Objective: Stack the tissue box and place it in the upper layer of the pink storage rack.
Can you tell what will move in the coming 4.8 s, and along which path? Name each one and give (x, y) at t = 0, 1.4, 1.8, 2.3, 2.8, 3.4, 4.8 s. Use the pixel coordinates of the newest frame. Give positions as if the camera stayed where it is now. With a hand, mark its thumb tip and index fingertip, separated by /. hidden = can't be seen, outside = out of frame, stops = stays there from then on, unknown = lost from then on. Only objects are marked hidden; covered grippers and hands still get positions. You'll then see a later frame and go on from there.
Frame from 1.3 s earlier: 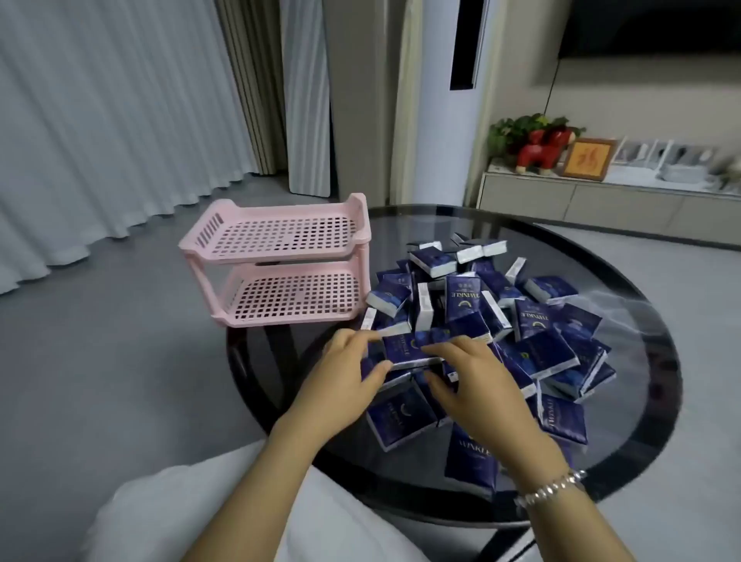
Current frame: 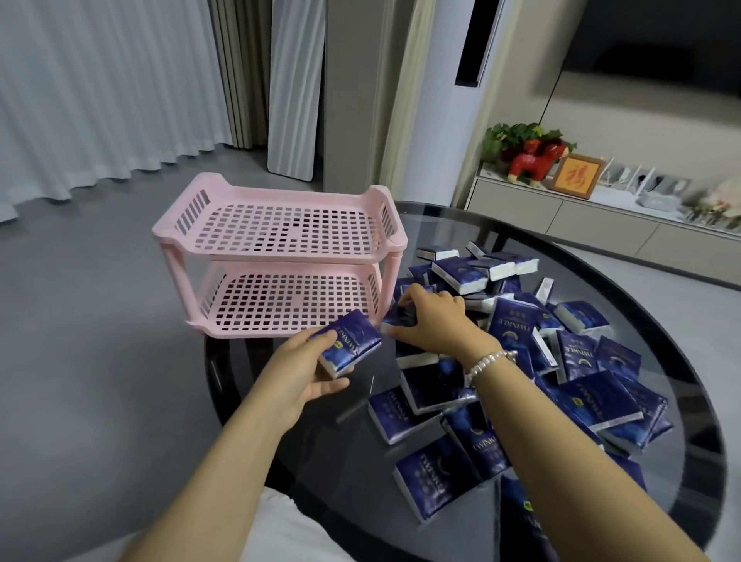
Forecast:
blue tissue pack: (348, 342) (332, 362) (320, 358) (309, 354) (319, 357) (321, 348) (358, 180)
blue tissue pack: (402, 315) (342, 358) (330, 355) (320, 350) (337, 353) (334, 347) (361, 189)
blue tissue pack: (401, 413) (401, 413) (399, 408) (383, 350) (384, 318) (355, 336) (362, 210)
left hand: (337, 334)/(343, 332) (333, 333)/(331, 335) (321, 327)/(321, 327) (307, 323)/(306, 317) (324, 328)/(322, 320) (350, 333)/(340, 316) (357, 207)/(356, 165)
right hand: (377, 325)/(402, 305) (394, 399)/(383, 374) (383, 421)/(366, 389) (377, 338)/(375, 323) (394, 318)/(389, 314) (359, 339)/(380, 347) (371, 205)/(369, 166)

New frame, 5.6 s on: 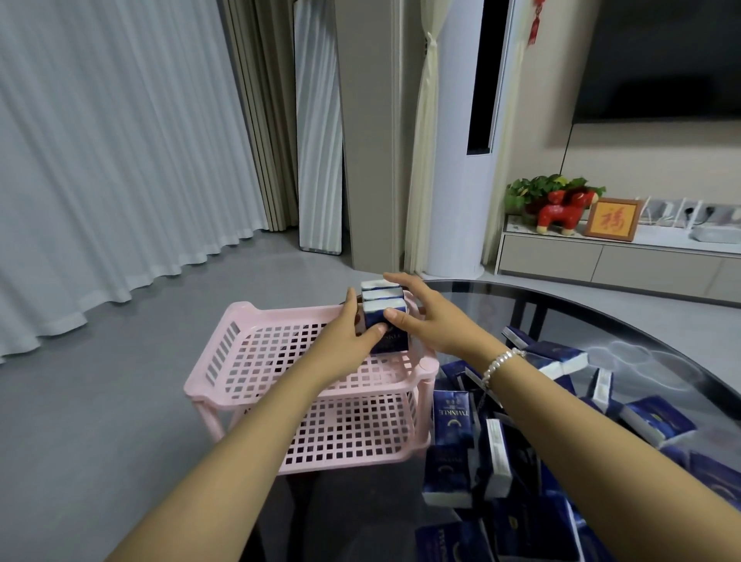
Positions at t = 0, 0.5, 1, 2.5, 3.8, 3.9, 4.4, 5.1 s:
blue tissue pack: (447, 475) (447, 475) (447, 475) (426, 477) (415, 472) (421, 480) (434, 488) (428, 471)
blue tissue pack: (454, 542) (454, 542) (454, 542) (453, 494) (439, 491) (444, 501) (455, 518) (449, 499)
blue tissue pack: hidden hidden hidden hidden (489, 505) (493, 512) (473, 523) (466, 506)
left hand: (385, 322)/(351, 281) (377, 315)/(366, 282) (440, 472)/(445, 466) (456, 510)/(438, 479) (428, 486)/(430, 464) (434, 489)/(436, 466) (459, 518)/(458, 487) (460, 510)/(453, 472)
right hand: (385, 308)/(383, 273) (402, 314)/(401, 286) (486, 453)/(478, 433) (459, 496)/(439, 488) (497, 471)/(495, 451) (485, 473)/(478, 448) (451, 476)/(440, 448) (546, 476)/(559, 426)

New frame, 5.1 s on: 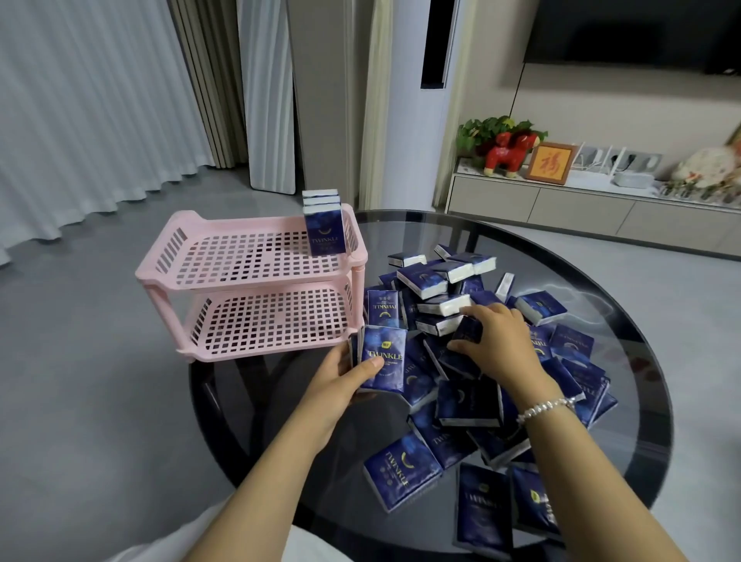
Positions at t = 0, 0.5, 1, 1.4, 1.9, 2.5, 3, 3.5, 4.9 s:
blue tissue pack: (366, 359) (341, 354) (317, 355) (290, 369) (300, 362) (303, 355) (310, 252) (320, 204) (325, 209)
blue tissue pack: (374, 359) (355, 354) (330, 349) (303, 370) (308, 375) (307, 366) (312, 262) (320, 210) (327, 216)
blue tissue pack: (384, 358) (369, 353) (344, 344) (316, 370) (318, 390) (314, 379) (317, 274) (322, 221) (330, 227)
blue tissue pack: (469, 336) (441, 328) (363, 342) (329, 373) (323, 416) (320, 404) (322, 312) (324, 243) (332, 251)
left hand: (379, 360)/(377, 337) (368, 355)/(359, 333) (351, 358)/(320, 331) (332, 383)/(302, 337) (316, 441)/(282, 347) (320, 423)/(297, 344) (325, 321)/(305, 251) (319, 242)/(308, 200) (323, 193)/(311, 184)
right hand: (448, 339)/(463, 306) (441, 307)/(442, 296) (373, 323)/(364, 351) (334, 372)/(331, 342) (336, 436)/(310, 351) (335, 411)/(315, 348) (332, 309)/(324, 247) (326, 232)/(326, 187) (334, 231)/(335, 197)

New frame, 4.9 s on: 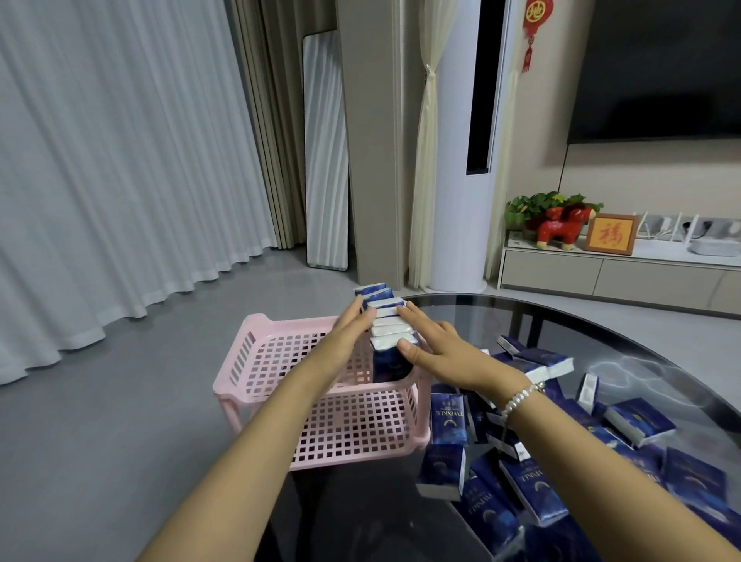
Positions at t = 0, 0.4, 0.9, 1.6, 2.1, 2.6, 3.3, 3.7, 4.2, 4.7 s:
blue tissue pack: (442, 470) (442, 470) (442, 470) (442, 470) (445, 472) (436, 471) (406, 538) outside (408, 559) outside
blue tissue pack: outside outside outside outside outside outside outside outside (484, 552) (494, 556)
left hand: (387, 306)/(372, 290) (384, 298)/(381, 282) (378, 302)/(366, 284) (397, 401)/(399, 370) (428, 455)/(426, 439) (433, 480)/(427, 437) (399, 528)/(398, 501) (390, 537)/(393, 539) (397, 524)/(406, 517) (462, 527)/(481, 509)
right hand: (397, 341)/(397, 303) (395, 343)/(395, 305) (391, 347)/(396, 300) (451, 436)/(444, 419) (448, 467)/(455, 439) (448, 471)/(459, 446) outside outside (486, 561)/(493, 502) (488, 535)/(477, 498)

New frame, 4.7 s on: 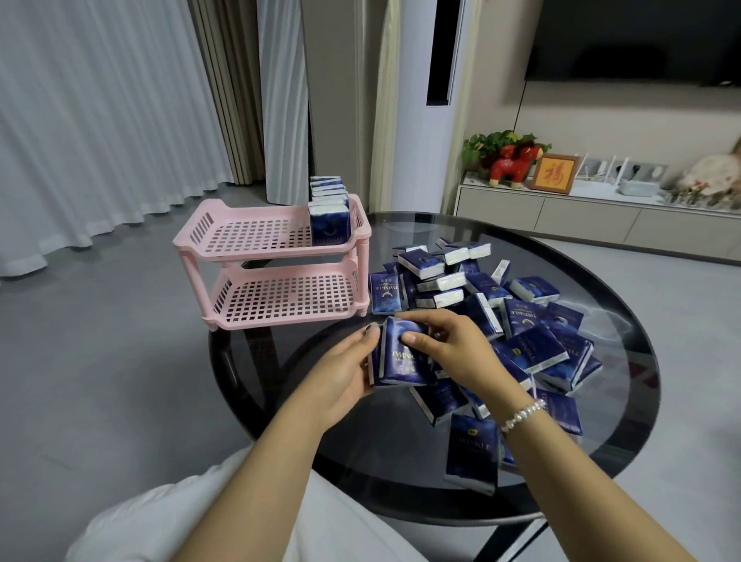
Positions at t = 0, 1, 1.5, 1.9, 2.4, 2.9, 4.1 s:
blue tissue pack: (382, 356) (388, 353) (378, 348) (371, 344) (377, 347) (365, 318) (285, 180)
blue tissue pack: (405, 351) (399, 350) (391, 344) (380, 336) (385, 340) (371, 317) (289, 187)
blue tissue pack: hidden (456, 359) (435, 321) (393, 324) (393, 329) (377, 315) (291, 199)
left hand: (381, 329)/(398, 324) (396, 347)/(399, 330) (389, 338)/(385, 328) (387, 333)/(374, 329) (394, 330)/(394, 324) (372, 317)/(373, 297) (287, 202)/(279, 177)
right hand: (401, 334)/(394, 312) (455, 367)/(465, 333) (438, 326)/(453, 295) (409, 335)/(410, 304) (394, 346)/(399, 311) (386, 307)/(379, 277) (293, 188)/(294, 174)

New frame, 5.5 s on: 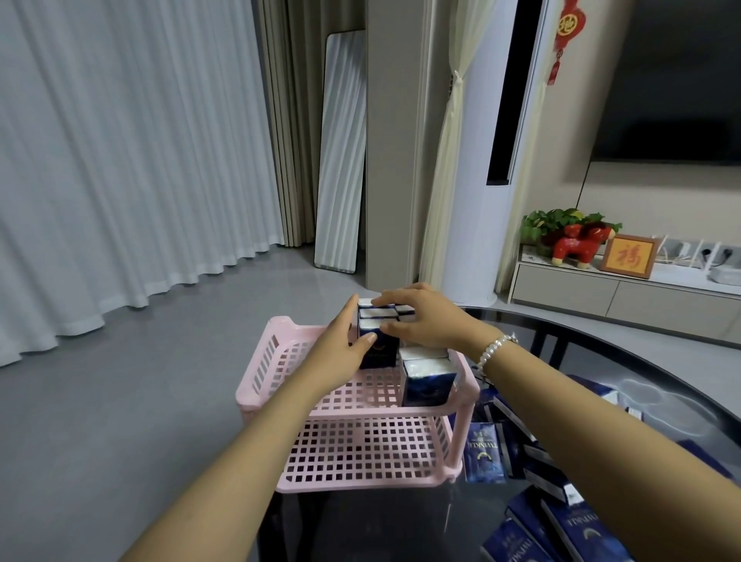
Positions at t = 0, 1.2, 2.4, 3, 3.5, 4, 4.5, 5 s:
blue tissue pack: hidden outside (488, 522) (470, 519) (502, 545) (514, 539) (495, 513) (481, 509)
blue tissue pack: (585, 529) (585, 529) (570, 528) (550, 539) (528, 539) (529, 542) (511, 515) (495, 510)
blue tissue pack: hidden hidden hidden (582, 480) (582, 480) (582, 480) (562, 466) (564, 485)
left hand: (375, 330)/(354, 289) (492, 534)/(477, 515) (492, 527)/(477, 507) (459, 507)/(457, 494) (511, 536)/(509, 515) (522, 536)/(511, 520) (505, 512)/(500, 493) (497, 504)/(481, 477)
right hand: (380, 319)/(370, 296) outside (555, 561)/(596, 523) (563, 544)/(576, 503) (543, 513)/(528, 477) (529, 503)/(510, 482) (561, 462)/(595, 476) (559, 480)/(574, 456)

